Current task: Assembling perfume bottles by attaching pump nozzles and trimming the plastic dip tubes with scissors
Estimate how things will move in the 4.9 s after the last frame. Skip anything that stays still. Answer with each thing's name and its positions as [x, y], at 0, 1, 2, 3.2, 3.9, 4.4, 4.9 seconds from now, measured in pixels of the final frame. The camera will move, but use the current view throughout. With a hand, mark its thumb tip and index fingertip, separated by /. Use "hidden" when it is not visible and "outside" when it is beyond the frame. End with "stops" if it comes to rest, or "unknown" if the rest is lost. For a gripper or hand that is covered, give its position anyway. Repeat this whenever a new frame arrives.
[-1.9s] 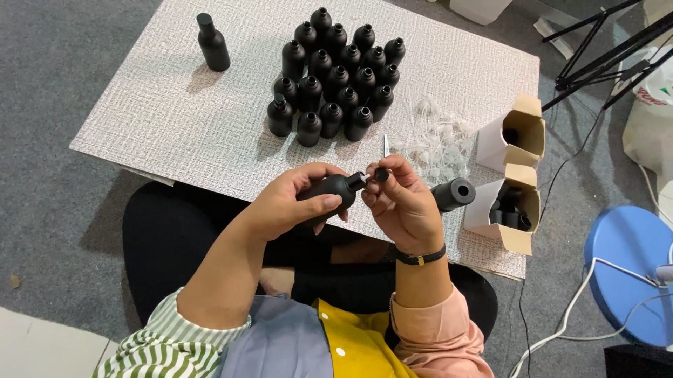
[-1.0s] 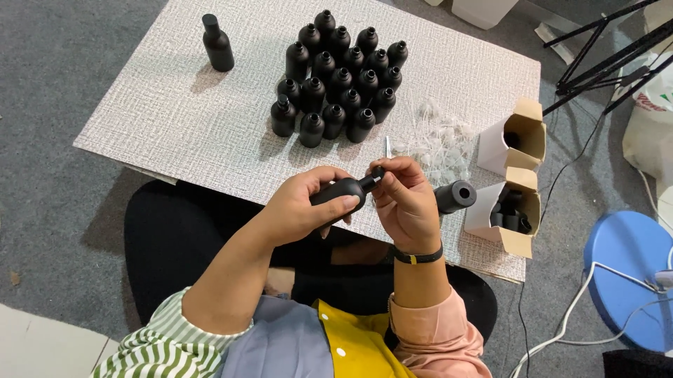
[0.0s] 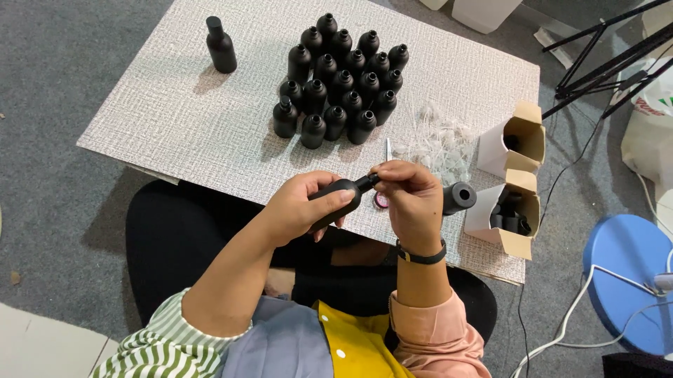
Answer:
matte black perfume bottle: [335, 197] [327, 207] [338, 207] [335, 208] [354, 186] [363, 187] [362, 190]
small black nozzle collar: [371, 180] [362, 193] [372, 181] [370, 181] [375, 164] [383, 158] [387, 168]
left hand: [345, 195]/[347, 197] [338, 198]/[340, 208] [341, 179]/[358, 201] [338, 183]/[355, 204] [366, 202]/[346, 170] [356, 179]/[354, 172] [365, 196]/[366, 181]
right hand: [376, 182]/[385, 178] [365, 189]/[373, 193] [386, 181]/[383, 178] [385, 182]/[385, 185] [381, 173]/[367, 157] [383, 182]/[387, 165] [389, 177]/[385, 174]

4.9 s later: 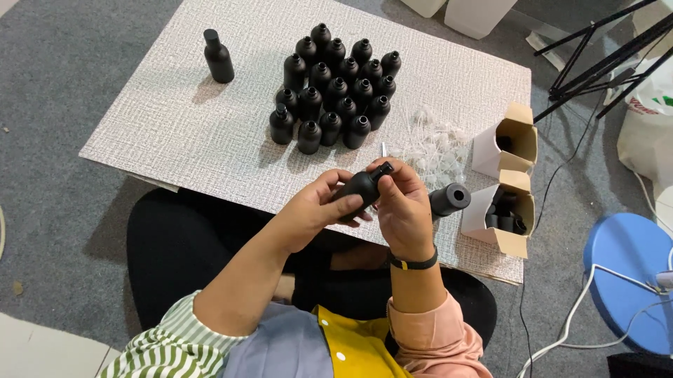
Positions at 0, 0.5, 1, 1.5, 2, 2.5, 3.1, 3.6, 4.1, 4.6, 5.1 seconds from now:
matte black perfume bottle: [357, 192] [357, 195] [341, 195] [321, 179] [325, 173] [320, 172] [324, 170] [330, 201] [343, 208] [338, 204] [348, 184]
small black nozzle collar: [382, 170] [376, 170] [363, 165] [340, 149] [360, 168] [359, 166] [340, 149] [360, 172] [370, 179] [363, 171] [365, 156]
black cylindrical bottle cap: hidden hidden hidden hidden [506, 201] [510, 197] [416, 167] [370, 190] [383, 189] [369, 194] [374, 191]
left hand: [360, 197]/[362, 183] [358, 199]/[363, 182] [338, 176]/[351, 183] [309, 157]/[333, 165] [340, 200]/[335, 157] [344, 194]/[322, 157] [319, 161]/[318, 155] [329, 167]/[346, 206] [333, 171]/[356, 213] [324, 171]/[361, 191] [348, 217]/[335, 178]
right hand: [384, 178]/[379, 176] [378, 174]/[386, 181] [437, 161]/[423, 154] [535, 205]/[545, 190] [495, 214]/[505, 191] [512, 207]/[522, 200] [415, 177]/[418, 152] [358, 189]/[341, 165] [372, 187]/[360, 176] [350, 210]/[341, 187] [353, 182]/[360, 169]

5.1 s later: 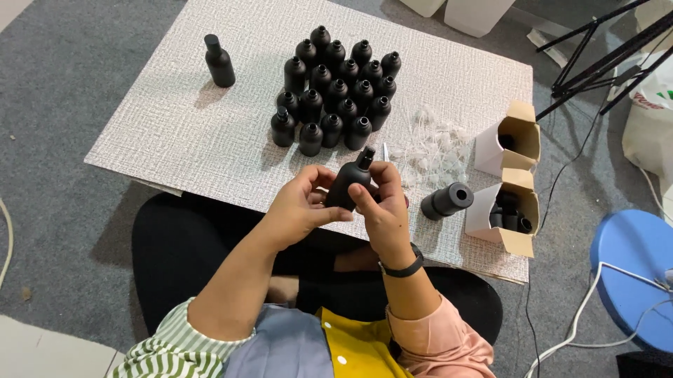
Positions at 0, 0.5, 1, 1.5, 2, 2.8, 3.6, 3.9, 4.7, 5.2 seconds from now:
matte black perfume bottle: [348, 187] [335, 176] [324, 172] [318, 169] [327, 178] [352, 176] [363, 194] [364, 196] [368, 207] [368, 217]
small black nozzle collar: [365, 159] [356, 148] [363, 164] [358, 164] hidden hidden hidden hidden hidden hidden
black cylindrical bottle cap: [374, 193] [370, 188] [385, 169] [388, 169] [377, 176] [387, 147] [363, 152] [363, 158] [367, 165] [362, 170]
left hand: [349, 219]/[335, 181] [322, 175]/[335, 169] [318, 188]/[315, 155] [315, 189]/[303, 154] [322, 198]/[313, 161] [330, 167]/[343, 185] [370, 161]/[364, 131] [365, 147]/[370, 135] [364, 155]/[369, 148] [344, 157]/[358, 156]
right hand: [354, 185]/[361, 171] [370, 197]/[375, 157] [379, 180]/[390, 156] [382, 176]/[394, 154] [377, 182]/[385, 166] [365, 183]/[358, 157] [365, 200]/[363, 174] [338, 205]/[371, 170] [362, 207]/[364, 185] [396, 204]/[348, 204]

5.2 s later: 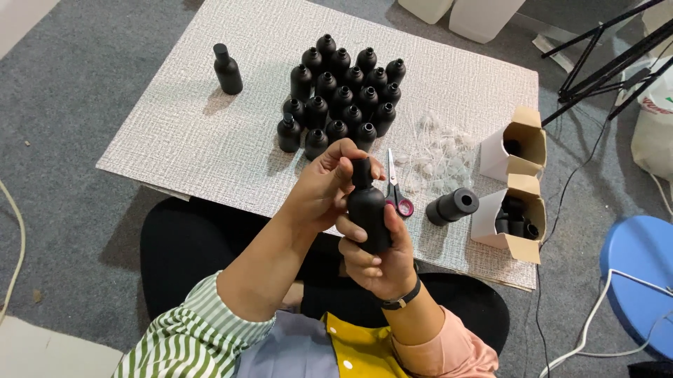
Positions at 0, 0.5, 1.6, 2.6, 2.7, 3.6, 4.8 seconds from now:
matte black perfume bottle: [368, 218] [357, 201] [353, 219] [362, 194] [362, 196] [375, 193] [324, 194]
black cylindrical bottle cap: [362, 172] [347, 165] [340, 185] [354, 162] [355, 164] [401, 160] [366, 201]
left hand: [344, 159]/[357, 158] [348, 113]/[369, 109] [326, 95]/[357, 133] [355, 156]/[367, 151] [354, 158]/[367, 156] [368, 214]/[371, 163] [340, 203]/[323, 201]
right hand: [396, 205]/[348, 206] [337, 208]/[360, 180] [377, 206]/[330, 208] [349, 198]/[369, 174] [354, 202]/[366, 180] [398, 196]/[382, 176] [360, 204]/[357, 191]

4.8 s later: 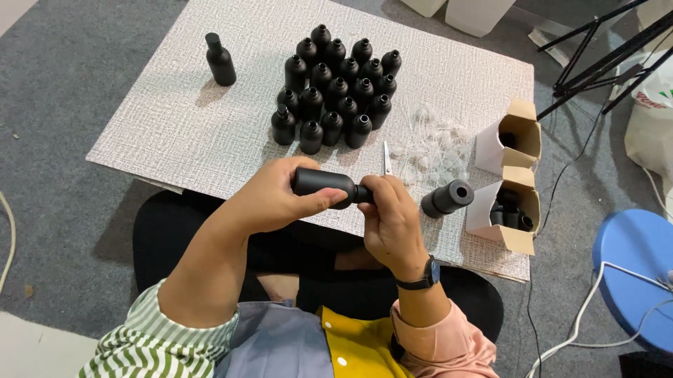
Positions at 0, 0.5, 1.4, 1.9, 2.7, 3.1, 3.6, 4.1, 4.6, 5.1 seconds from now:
matte black perfume bottle: [323, 187] [322, 186] [326, 188] [332, 179] [356, 178] [352, 191] [356, 199] [360, 186] [341, 183] [340, 197]
black cylindrical bottle cap: [366, 194] [361, 201] [359, 207] [369, 183] [362, 139] [348, 149] [353, 155] [374, 150] [383, 174] [380, 199]
left hand: [339, 197]/[322, 195] [340, 196]/[316, 194] [342, 207]/[316, 193] [350, 196]/[329, 177] [347, 156]/[355, 139] [358, 140]/[361, 165] [360, 144]/[365, 169] [341, 149]/[370, 140] [354, 192]/[349, 176] [352, 191]/[342, 204]
right hand: [359, 197]/[357, 184] [356, 211]/[350, 195] [368, 197]/[350, 210] [383, 170]/[364, 191] [370, 182]/[357, 162] [365, 187]/[345, 176] [385, 186]/[340, 192] [380, 190]/[363, 165] [385, 184]/[382, 163] [388, 189]/[385, 208]

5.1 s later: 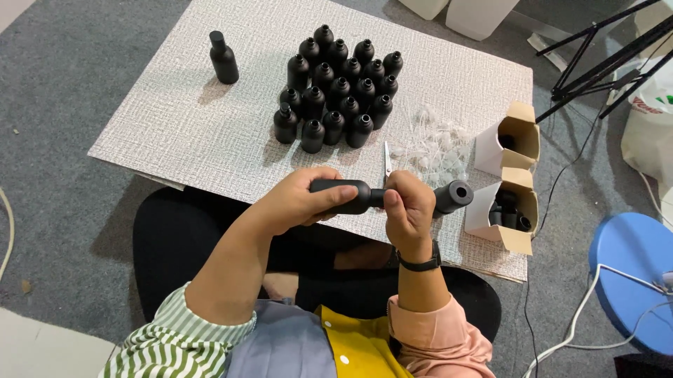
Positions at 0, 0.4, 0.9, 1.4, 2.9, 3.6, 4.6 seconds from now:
matte black perfume bottle: [341, 195] [343, 200] [345, 193] [346, 203] [344, 167] [345, 178] [346, 176]
black cylindrical bottle cap: [380, 197] [381, 201] [379, 197] [384, 202] [360, 139] [346, 144] [347, 149]
left hand: [353, 189]/[342, 202] [360, 206]/[343, 203] [362, 211]/[342, 192] [348, 203]/[346, 200] [346, 198]/[334, 153] [349, 134]/[358, 132] [348, 182]/[342, 150]
right hand: [389, 188]/[384, 207] [393, 186]/[383, 206] [381, 182]/[369, 207] [393, 182]/[379, 205] [349, 169]/[349, 159] [362, 175]/[346, 162] [355, 177]/[352, 153]

